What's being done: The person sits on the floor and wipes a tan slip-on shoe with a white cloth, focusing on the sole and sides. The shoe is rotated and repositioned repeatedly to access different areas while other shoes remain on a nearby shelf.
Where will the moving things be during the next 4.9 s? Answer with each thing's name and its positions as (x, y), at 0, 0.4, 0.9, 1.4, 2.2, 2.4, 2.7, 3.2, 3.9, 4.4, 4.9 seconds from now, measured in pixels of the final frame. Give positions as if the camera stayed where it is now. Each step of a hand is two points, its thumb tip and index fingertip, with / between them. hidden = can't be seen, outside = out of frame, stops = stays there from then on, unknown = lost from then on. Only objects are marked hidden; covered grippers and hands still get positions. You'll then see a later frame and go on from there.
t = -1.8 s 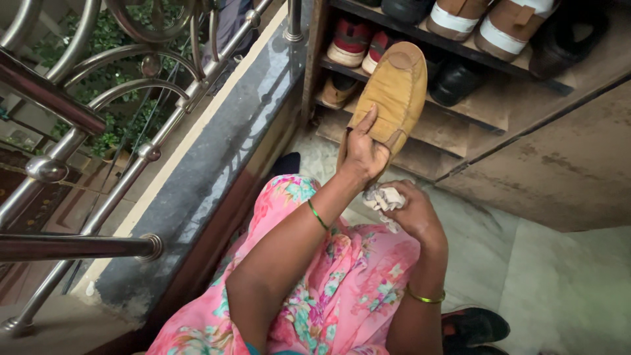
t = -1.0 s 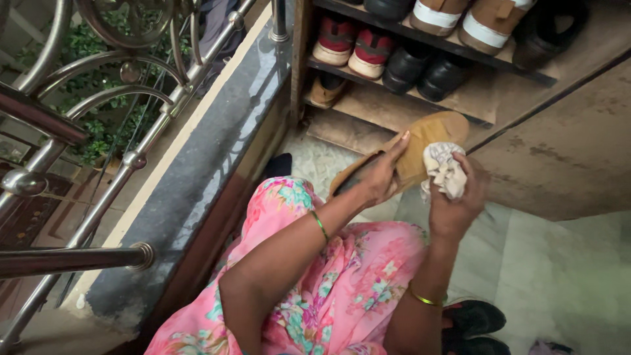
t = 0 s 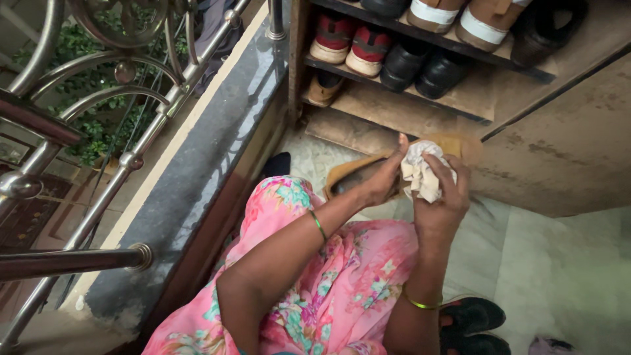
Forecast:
tan slip-on shoe: (396, 166) (394, 149) (400, 166) (391, 144) (391, 145) (398, 155) (401, 163) (392, 152) (388, 160) (396, 169) (392, 172)
crumpled white cloth: (425, 171) (414, 185) (457, 168) (446, 173) (412, 184) (444, 173) (448, 168) (435, 181) (429, 179) (477, 176) (431, 178)
left hand: (402, 140)/(437, 154) (384, 123)/(419, 130) (417, 151)/(427, 158) (391, 128)/(405, 127) (385, 123)/(413, 126) (397, 134)/(418, 138) (410, 143)/(432, 147) (412, 162)/(406, 177) (413, 182)/(427, 174) (392, 203)/(400, 198) (406, 198)/(412, 191)
right hand: (416, 183)/(428, 154) (412, 193)/(415, 170) (447, 176)/(463, 155) (442, 181)/(454, 159) (406, 194)/(416, 167) (434, 179)/(457, 162) (438, 174)/(458, 156) (428, 187)/(446, 166) (422, 189)/(436, 165) (466, 187)/(484, 165) (428, 188)/(430, 166)

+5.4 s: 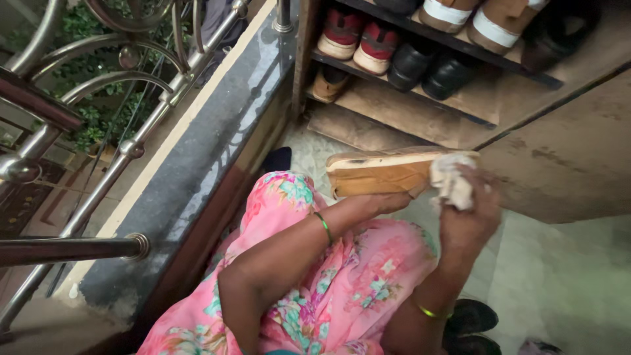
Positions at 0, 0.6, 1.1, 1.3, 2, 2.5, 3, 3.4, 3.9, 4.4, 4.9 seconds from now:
tan slip-on shoe: (399, 172) (391, 172) (400, 171) (398, 174) (399, 174) (396, 172) (397, 173) (401, 177) (404, 176) (408, 168) (404, 155)
crumpled white cloth: (453, 178) (418, 182) (488, 180) (478, 180) (447, 178) (452, 175) (468, 175) (486, 179) (483, 178) (448, 177) (425, 184)
left hand: (392, 205)/(403, 195) (403, 196)/(417, 185) (396, 203)/(412, 199) (388, 212)/(407, 199) (399, 204)/(404, 200) (398, 202)/(398, 202) (413, 193)/(409, 197) (416, 201)/(402, 204) (418, 189)/(407, 199) (413, 170)/(410, 176) (403, 155)/(407, 156)
right hand: (447, 189)/(459, 165) (415, 193)/(418, 167) (478, 189)/(500, 171) (470, 187)/(488, 169) (439, 191)/(453, 165) (443, 188)/(458, 163) (462, 184)/(478, 165) (476, 183)/(505, 170) (473, 175)/(498, 166) (437, 183)/(457, 164) (416, 194)/(427, 169)

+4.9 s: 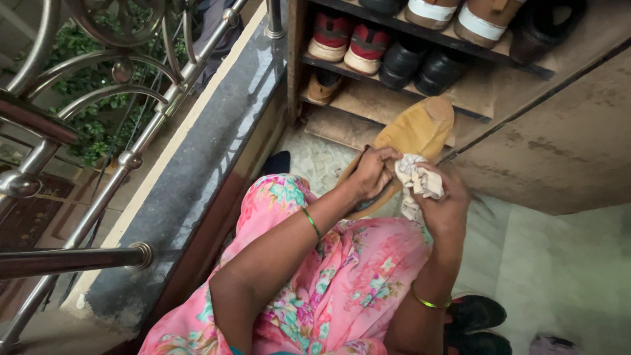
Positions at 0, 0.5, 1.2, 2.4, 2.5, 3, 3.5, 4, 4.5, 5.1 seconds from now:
tan slip-on shoe: (399, 153) (399, 146) (385, 131) (384, 118) (388, 122) (401, 153) (395, 142) (399, 148) (402, 165) (401, 160)
crumpled white cloth: (418, 180) (440, 170) (409, 190) (400, 195) (404, 191) (450, 179) (422, 178) (449, 178) (441, 172) (471, 175)
left hand: (398, 153)/(402, 154) (397, 147)/(403, 144) (377, 128)/(384, 121) (376, 121)/(382, 114) (381, 125)/(387, 117) (401, 143)/(413, 138) (383, 126)/(402, 122) (402, 140)/(416, 137) (413, 149)/(432, 153) (419, 161)/(408, 171)
right hand: (410, 190)/(420, 166) (429, 174)/(450, 157) (407, 201)/(410, 177) (392, 199)/(396, 182) (398, 196)/(404, 176) (442, 178)/(461, 164) (415, 183)/(430, 163) (444, 182)/(460, 165) (434, 184)/(446, 159) (462, 181)/(483, 165)

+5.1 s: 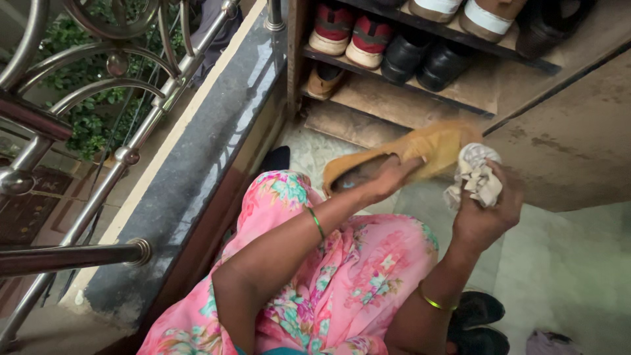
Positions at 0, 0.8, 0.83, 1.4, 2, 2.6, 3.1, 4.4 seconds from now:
tan slip-on shoe: (404, 158) (401, 165) (398, 167) (395, 167) (402, 167) (390, 171) (387, 168) (391, 171)
crumpled white cloth: (476, 175) (490, 174) (487, 174) (433, 180) (387, 185) (371, 189) (404, 182) (458, 172)
left hand: (423, 159)/(410, 169) (411, 198)/(414, 174) (411, 197)/(414, 173) (415, 183)/(419, 169) (417, 188)/(425, 176) (410, 192)/(418, 179) (422, 186)/(433, 176) (411, 185)/(416, 176)
right hand: (467, 181)/(489, 165) (477, 186)/(497, 170) (477, 185)/(496, 168) (430, 190)/(437, 168) (383, 192)/(383, 173) (364, 202)/(365, 177) (403, 192)/(402, 169) (454, 178)/(466, 161)

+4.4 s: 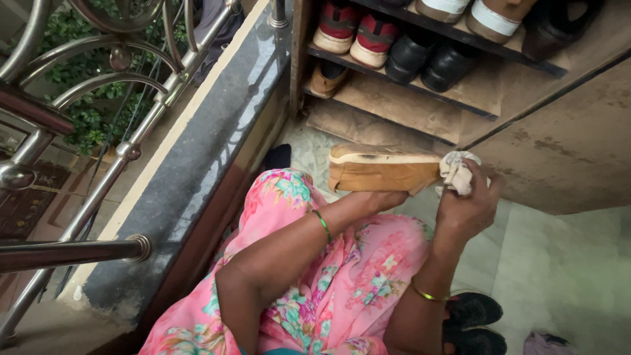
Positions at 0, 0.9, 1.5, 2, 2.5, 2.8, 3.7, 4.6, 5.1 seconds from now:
tan slip-on shoe: (391, 171) (395, 170) (389, 168) (389, 166) (390, 168) (388, 166) (398, 152) (402, 128) (392, 170)
crumpled white cloth: (458, 172) (396, 175) (453, 171) (451, 173) (460, 176) (440, 176) (423, 169) (416, 174) (366, 216)
left hand: (410, 185)/(416, 175) (416, 190)/(425, 177) (413, 180)/(414, 172) (396, 181)/(398, 178) (402, 184)/(403, 180) (411, 176)/(409, 176) (407, 141)/(427, 149) (384, 120)/(399, 114) (368, 121)/(386, 129)
right hand: (454, 177)/(467, 161) (391, 182)/(394, 163) (448, 183)/(460, 161) (446, 181)/(451, 163) (457, 182)/(465, 165) (436, 182)/(442, 166) (417, 178)/(428, 159) (413, 185)/(423, 168) (386, 183)/(373, 174)

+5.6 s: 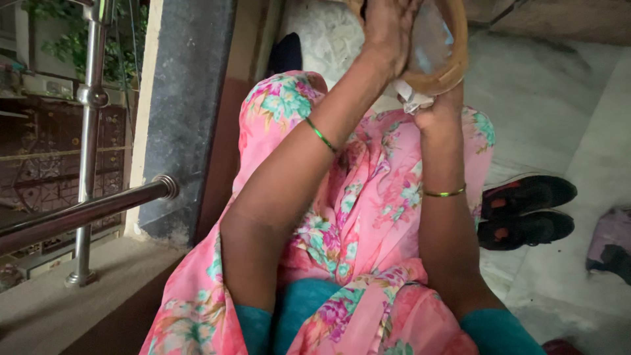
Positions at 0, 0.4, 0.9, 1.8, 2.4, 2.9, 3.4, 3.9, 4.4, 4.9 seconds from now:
tan slip-on shoe: (423, 51) (426, 58) (434, 59) (425, 43) (440, 51) (431, 38) (427, 22) outside (418, 5) (432, 10)
crumpled white cloth: (412, 98) (468, 58) (505, 47) (467, 46) (488, 30) (463, 43) (474, 45) (439, 37) (436, 61) (472, 41)
right hand: (454, 55)/(430, 47) (454, 60)/(451, 49) (503, 43)/(511, 28) (460, 60)/(472, 31) (460, 42)/(508, 0) (451, 77)/(460, 36) (452, 60)/(465, 34) (414, 60)/(425, 45) (417, 63)/(432, 67) (445, 52)/(470, 46)

